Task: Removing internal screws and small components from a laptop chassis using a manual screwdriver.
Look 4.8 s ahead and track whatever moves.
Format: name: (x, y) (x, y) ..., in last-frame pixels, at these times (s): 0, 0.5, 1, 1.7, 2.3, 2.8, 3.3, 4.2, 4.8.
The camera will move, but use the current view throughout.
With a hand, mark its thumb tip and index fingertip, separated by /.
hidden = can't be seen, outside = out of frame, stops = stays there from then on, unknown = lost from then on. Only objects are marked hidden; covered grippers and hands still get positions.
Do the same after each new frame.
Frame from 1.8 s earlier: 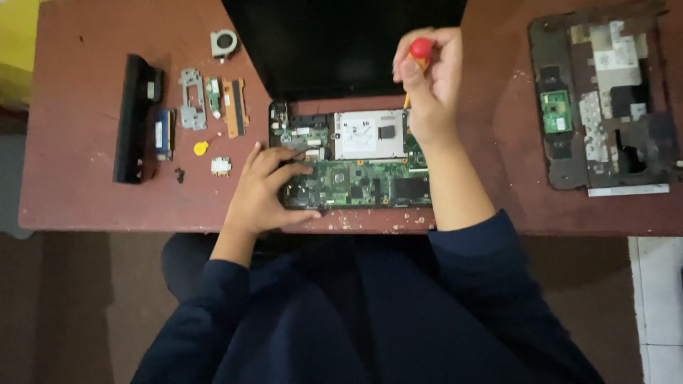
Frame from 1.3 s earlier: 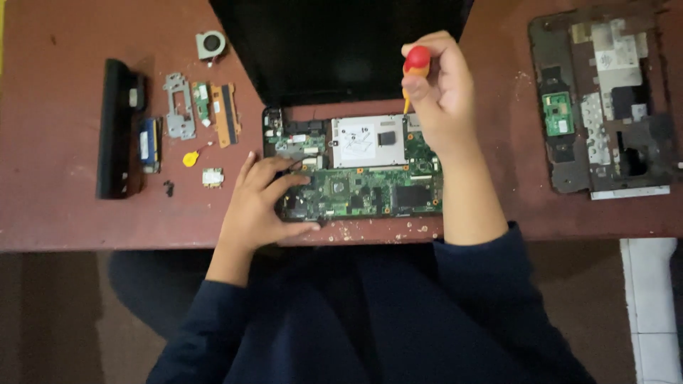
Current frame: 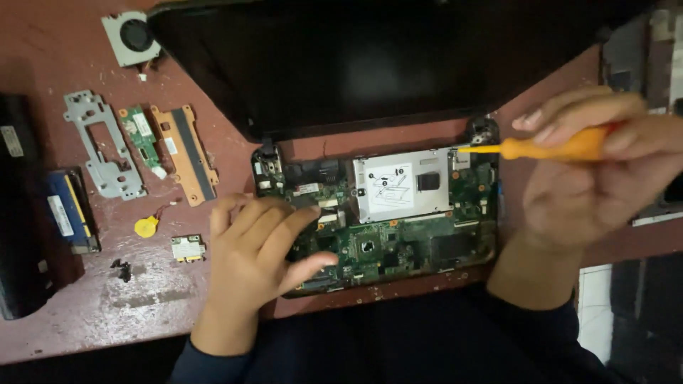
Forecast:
orange screwdriver with red cap: (555, 147) (547, 132) (554, 148) (551, 154) (562, 165) (549, 161) (552, 149) (539, 158) (545, 177)
left hand: (340, 252)/(313, 211) (337, 245)/(313, 215) (329, 247)/(309, 222) (317, 243)/(298, 224) (314, 229)/(297, 216) (306, 215)/(293, 208) (305, 217)/(295, 208) (306, 217)/(297, 208) (306, 220)/(298, 216)
right hand: (573, 164)/(611, 135) (588, 146)/(615, 91) (559, 150)/(600, 115) (544, 152)/(608, 122) (592, 172)/(612, 138) (578, 175)/(589, 140) (596, 160)/(591, 118) (550, 166)/(618, 115) (591, 188)/(619, 155)

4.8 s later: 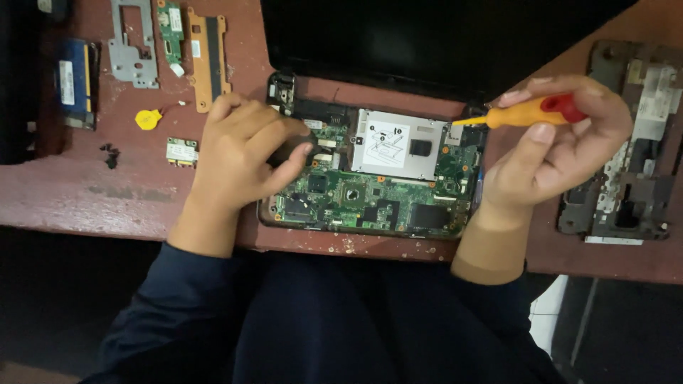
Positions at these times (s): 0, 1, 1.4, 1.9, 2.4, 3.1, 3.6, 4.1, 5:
orange screwdriver with red cap: (520, 113) (538, 113) (526, 108) (523, 111) (525, 116) (523, 112) (525, 117) (516, 113) (514, 126)
right hand: (553, 123)/(577, 95) (562, 124)/(595, 100) (532, 101)/(579, 78) (537, 113)/(599, 66) (546, 123)/(576, 94) (562, 115)/(588, 82) (567, 128)/(575, 96) (532, 107)/(565, 99) (561, 144)/(541, 125)

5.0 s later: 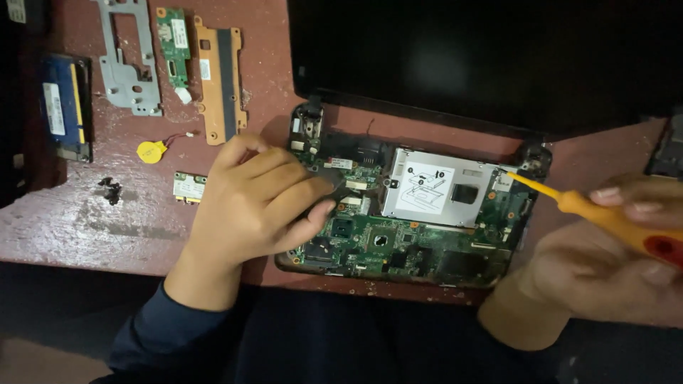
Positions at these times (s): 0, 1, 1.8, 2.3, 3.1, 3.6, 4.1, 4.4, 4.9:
orange screwdriver with red cap: (598, 213) (608, 208) (619, 221) (636, 212) (636, 222) (641, 221) (656, 223) (629, 266) (547, 326)
tiny black screw: hidden hidden hidden hidden hidden hidden hidden (476, 233) (405, 321)
left hand: (335, 192)/(324, 189) (341, 204)/(320, 191) (337, 206)/(318, 193) (338, 205)/(313, 196) (330, 214)/(307, 215) (329, 221)/(315, 213) (326, 218)/(315, 206) (387, 311)/(375, 255) (399, 329)/(391, 312)
right hand: (667, 263)/(634, 217) (680, 257)/(647, 200) (676, 260)/outside outside (663, 247)/outside (677, 237)/outside outside outside (612, 374)/outside

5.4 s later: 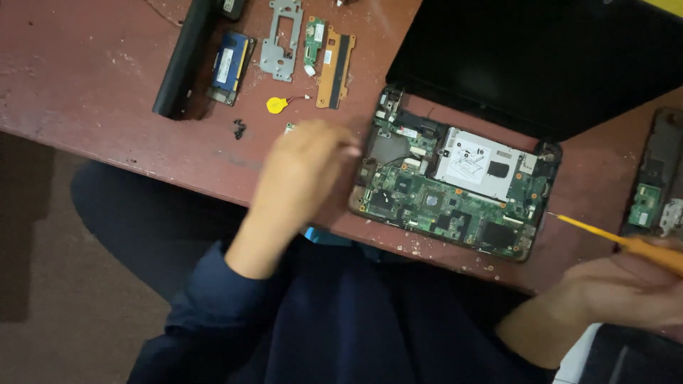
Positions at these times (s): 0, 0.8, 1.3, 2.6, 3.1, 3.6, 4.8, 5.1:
orange screwdriver with red cap: (634, 245) (628, 238) (624, 239) (629, 245) (633, 249) (632, 238) (612, 218) (611, 219)
left hand: (352, 151)/(353, 150) (273, 147)/(278, 142) (269, 146)/(270, 136) unknown
right hand: outside/(666, 265) (676, 266)/(650, 254) (676, 271)/(643, 253) (682, 278)/(651, 265) (682, 276)/(682, 256) (672, 268)/(650, 271) (627, 229)/outside (627, 228)/outside

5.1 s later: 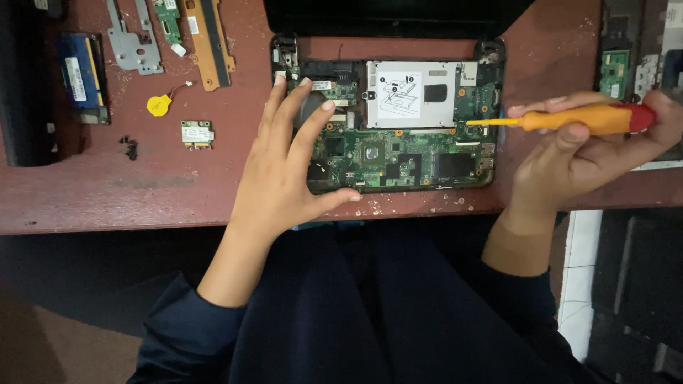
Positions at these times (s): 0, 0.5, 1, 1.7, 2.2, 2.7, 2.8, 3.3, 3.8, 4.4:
orange screwdriver with red cap: (561, 121) (541, 124) (557, 87) (534, 109) (460, 143) (544, 121) (534, 116) (522, 109) (514, 101) (519, 85)
right hand: (582, 125)/(650, 98) (519, 112)/(612, 111) (556, 85)/(603, 30) (558, 91)/(553, 84) (462, 148)/(433, 112) (601, 77)/(567, 43) (565, 73)/(554, 38) (591, 97)/(534, 89) (534, 82)/(569, 35) (510, 91)/(563, 33)

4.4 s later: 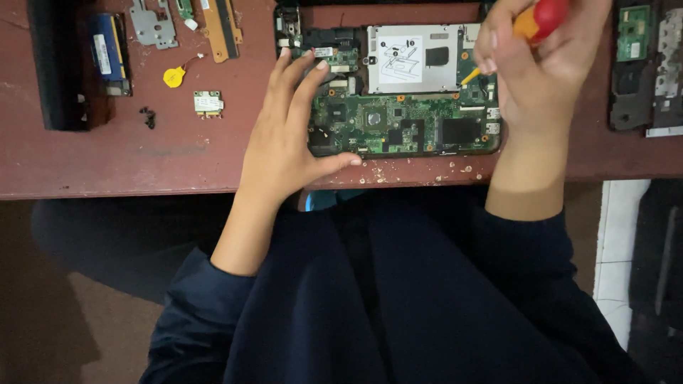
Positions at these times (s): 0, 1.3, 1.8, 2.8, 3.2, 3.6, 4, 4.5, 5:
orange screwdriver with red cap: (519, 30) (537, 29) (531, 33) (535, 34) (537, 36) (539, 37) (525, 39) (538, 34) (533, 29)
right hand: (511, 39)/outside (579, 18)/outside (560, 33)/(547, 2) (568, 37)/outside (542, 41)/(541, 13) (519, 52)/(545, 9) (510, 49)/(517, 31) (510, 45)/(526, 33) (550, 27)/outside

